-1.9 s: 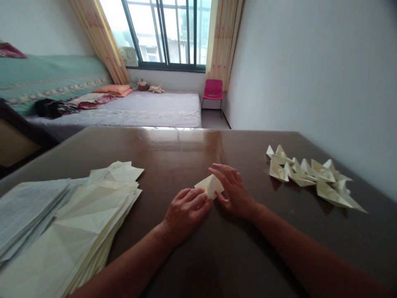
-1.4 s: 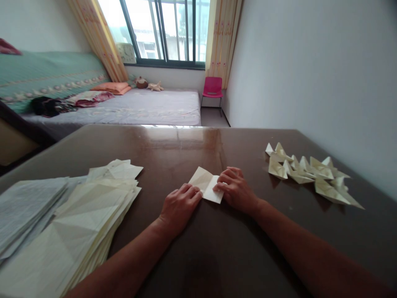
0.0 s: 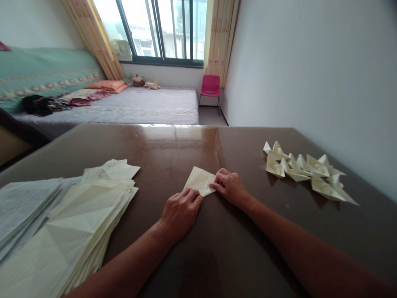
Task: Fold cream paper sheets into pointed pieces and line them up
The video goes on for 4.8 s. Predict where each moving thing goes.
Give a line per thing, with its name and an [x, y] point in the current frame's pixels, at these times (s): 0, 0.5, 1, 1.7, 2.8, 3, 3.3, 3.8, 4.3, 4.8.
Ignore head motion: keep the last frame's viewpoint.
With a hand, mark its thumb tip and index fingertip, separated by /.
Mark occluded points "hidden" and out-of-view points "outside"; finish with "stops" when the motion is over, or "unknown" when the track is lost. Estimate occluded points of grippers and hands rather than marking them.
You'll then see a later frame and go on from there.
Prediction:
folded cream paper sheet: [201, 181] [200, 181] [201, 180] [202, 180] [204, 182] [206, 188] [207, 186] stops
left hand: [199, 203]/[203, 201] [201, 203]/[207, 195] [202, 203]/[211, 195] [201, 203]/[210, 195] [202, 201]/[205, 199] [209, 208]/[209, 210] [203, 195]/[197, 200] [203, 193]/[201, 190] [204, 193]/[203, 188] [205, 201]/[212, 194]
right hand: [210, 184]/[217, 186] [210, 184]/[216, 185] [211, 184]/[216, 185] [219, 189]/[220, 190] [217, 184]/[211, 183] [214, 192]/[211, 193] [216, 194]/[212, 196] [211, 195]/[215, 196] stops

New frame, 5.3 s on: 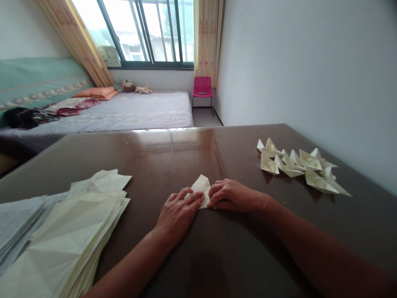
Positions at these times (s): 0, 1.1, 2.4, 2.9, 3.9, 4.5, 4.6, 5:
folded cream paper sheet: [202, 189] [202, 190] [203, 205] stops
left hand: [200, 208]/[207, 199] [201, 207]/[205, 197] [191, 203]/[201, 196] [205, 222]/[203, 203] [204, 215]/[204, 204] [204, 218]/[204, 204] stops
right hand: [214, 208]/[210, 210] [208, 207]/[208, 198] [207, 200]/[203, 198] [215, 215]/[205, 202] [215, 216]/[206, 205] stops

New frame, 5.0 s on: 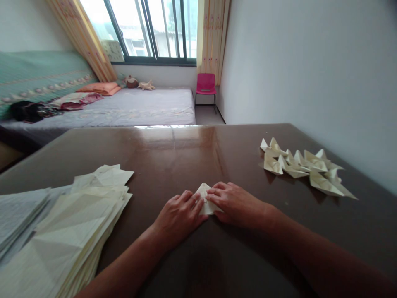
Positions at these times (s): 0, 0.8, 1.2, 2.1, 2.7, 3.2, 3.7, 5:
folded cream paper sheet: [207, 201] [206, 201] [206, 202] [207, 201] [209, 198] [208, 196] [208, 198] [202, 181]
left hand: [206, 217]/[205, 201] [202, 211]/[204, 205] [197, 199]/[199, 202] [196, 196]/[198, 196] [201, 210]/[212, 199] [202, 210]/[212, 199] [195, 206]/[199, 201] [194, 194]/[188, 176]
right hand: [216, 213]/[208, 204] [216, 208]/[212, 204] [216, 197]/[216, 202] [221, 192]/[220, 193] [219, 187]/[218, 188] [220, 210]/[212, 202] unknown

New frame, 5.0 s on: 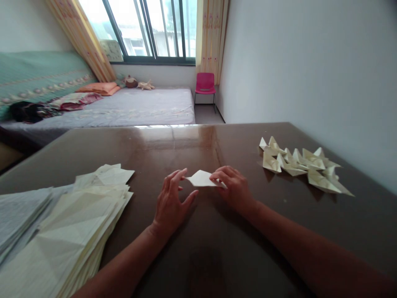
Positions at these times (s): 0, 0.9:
folded cream paper sheet: [202, 179] [204, 187]
left hand: [194, 192]/[188, 175] [191, 188]/[195, 186]

